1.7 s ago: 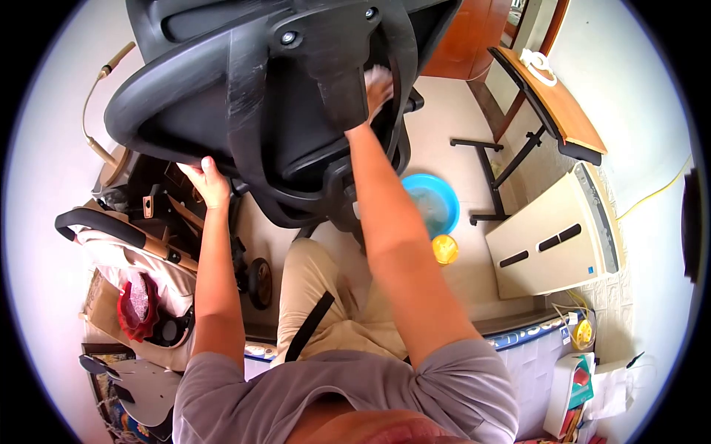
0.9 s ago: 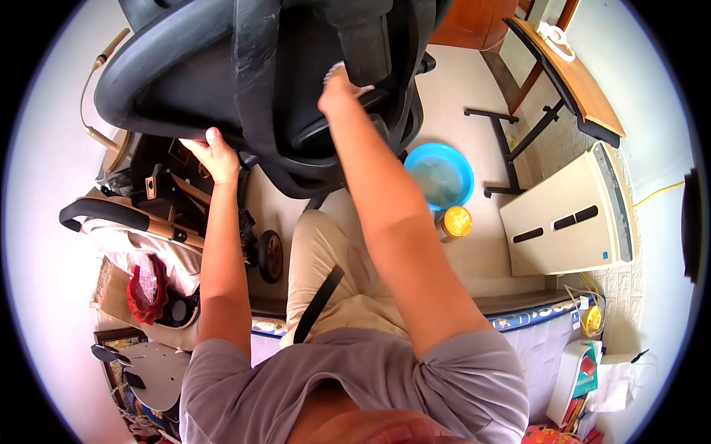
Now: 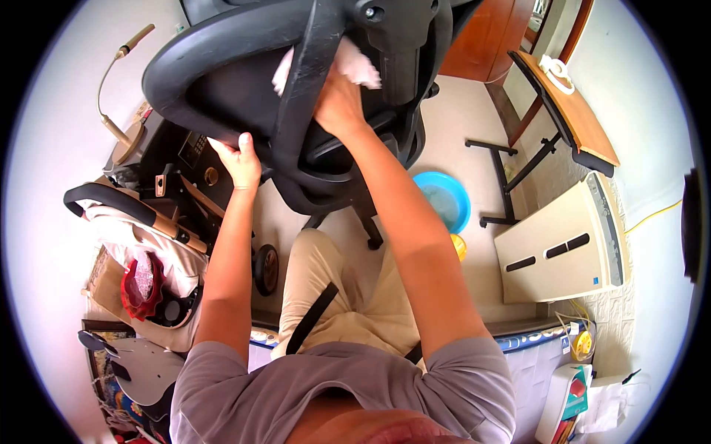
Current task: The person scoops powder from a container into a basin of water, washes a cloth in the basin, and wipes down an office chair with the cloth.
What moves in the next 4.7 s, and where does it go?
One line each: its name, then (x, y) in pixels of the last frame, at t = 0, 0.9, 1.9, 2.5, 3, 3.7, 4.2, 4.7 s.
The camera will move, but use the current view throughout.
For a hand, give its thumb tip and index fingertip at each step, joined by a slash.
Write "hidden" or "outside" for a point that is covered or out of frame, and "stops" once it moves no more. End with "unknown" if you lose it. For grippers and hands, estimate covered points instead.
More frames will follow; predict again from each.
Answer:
black office chair: (306, 100) (318, 120) (330, 133) (333, 123) (337, 111) (337, 108) (351, 113) (350, 92)
pale pink cloth: (339, 64) (362, 43) (318, 41) (377, 38) outside outside outside (368, 119)
left hand: (243, 131)/(214, 121) (284, 130)/(256, 126) (315, 134)/(289, 121) (358, 138)/(330, 118) (354, 137)/(327, 119) (352, 137)/(326, 119) (362, 135)/(339, 117) (364, 148)/(352, 116)
right hand: (306, 87)/(305, 64) (344, 41)/outside (315, 42)/(296, 5) (384, 11)/outside outside outside outside (347, 150)/(335, 138)

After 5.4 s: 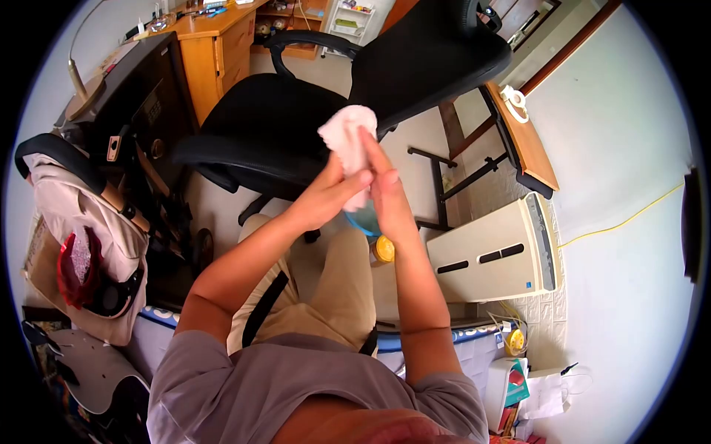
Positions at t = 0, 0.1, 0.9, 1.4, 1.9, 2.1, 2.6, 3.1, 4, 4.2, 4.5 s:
black office chair: (350, 98) (350, 98) (388, 110) (389, 97) (381, 108) (365, 92) (375, 83) (359, 90) (376, 81) (369, 68) (361, 77)
pale pink cloth: (349, 139) (341, 146) (502, 30) (356, 108) (438, 32) (420, 93) (406, 40) (406, 109) (398, 63) (388, 106) (390, 109)
left hand: (365, 165)/(367, 138) (337, 154)/(343, 135) (496, 34)/(494, 24) (359, 102)/(365, 97) (464, 36)/(458, 52) (422, 104)/(430, 107) (414, 33)/(416, 41) (405, 122)/(411, 121) (400, 58)/(397, 65) (389, 105)/(375, 107) (386, 117)/(397, 115)
right hand: (374, 166)/(376, 134) (383, 156)/(394, 121) (444, 83)/(472, 71) (453, 88)/(480, 65) (431, 93)/(466, 70) (436, 99)/(458, 77) (422, 99)/(443, 76) (435, 101)/(454, 77) (433, 120)/(454, 94) (436, 106)/(463, 84) (444, 107)/(465, 82)

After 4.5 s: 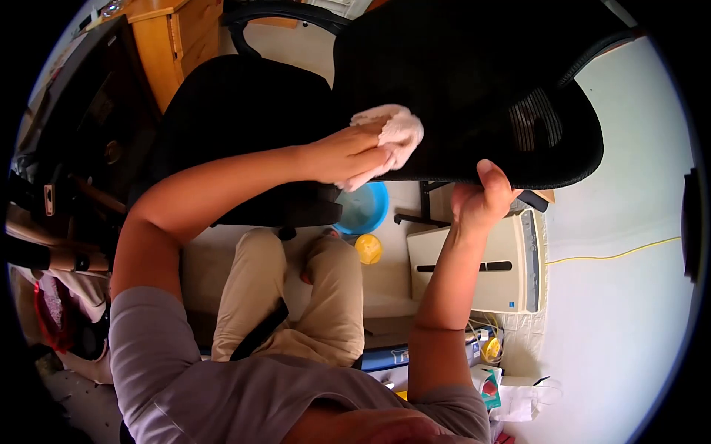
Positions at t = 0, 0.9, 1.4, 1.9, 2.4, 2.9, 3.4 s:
black office chair: (355, 100) (373, 89) (397, 129) (386, 115) (380, 119) (384, 118) (382, 123)
pale pink cloth: (391, 138) (377, 114) (415, 49) (457, 102) (519, 91) (514, 78) (526, 152)
left hand: (386, 152)/(400, 146) (386, 113)/(376, 121) (426, 48)/(427, 64) (465, 117)/(464, 111) (530, 111)/(525, 112) (527, 99)/(525, 95) (514, 171)/(509, 165)
right hand: (478, 166)/(514, 131) (488, 150)/(516, 118) (478, 157)/(520, 122) (489, 158)/(523, 121) (491, 148)/(523, 118) (492, 148)/(520, 122) (485, 154)/(514, 128)

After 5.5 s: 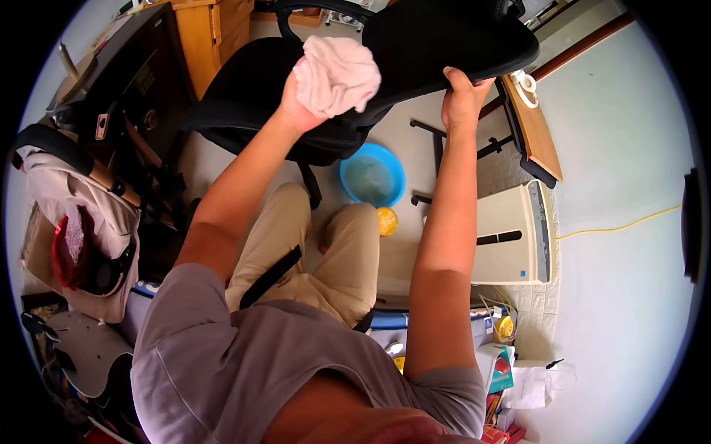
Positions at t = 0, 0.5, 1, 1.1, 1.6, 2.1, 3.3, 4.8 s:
black office chair: (372, 78) (360, 78) (372, 78) (381, 83) (377, 68) (368, 72) (372, 76) (405, 73)
pale pink cloth: (337, 75) (288, 90) (405, 63) (393, 50) (378, 99) (363, 100) (384, 76) (403, 103)
left hand: (332, 72)/(344, 71) (282, 81)/(294, 82) (412, 68)/(410, 70) (407, 57)/(404, 63) (390, 89)/(389, 100) (376, 92)/(372, 101) (395, 68)/(393, 81) (398, 94)/(399, 102)
right hand: (448, 69)/(477, 48) (468, 66)/(488, 48) (466, 68)/(483, 54) (464, 68)/(482, 53) (455, 72)/(476, 58) (449, 74)/(472, 56) (436, 90)/(464, 72) (467, 84)/(493, 73)

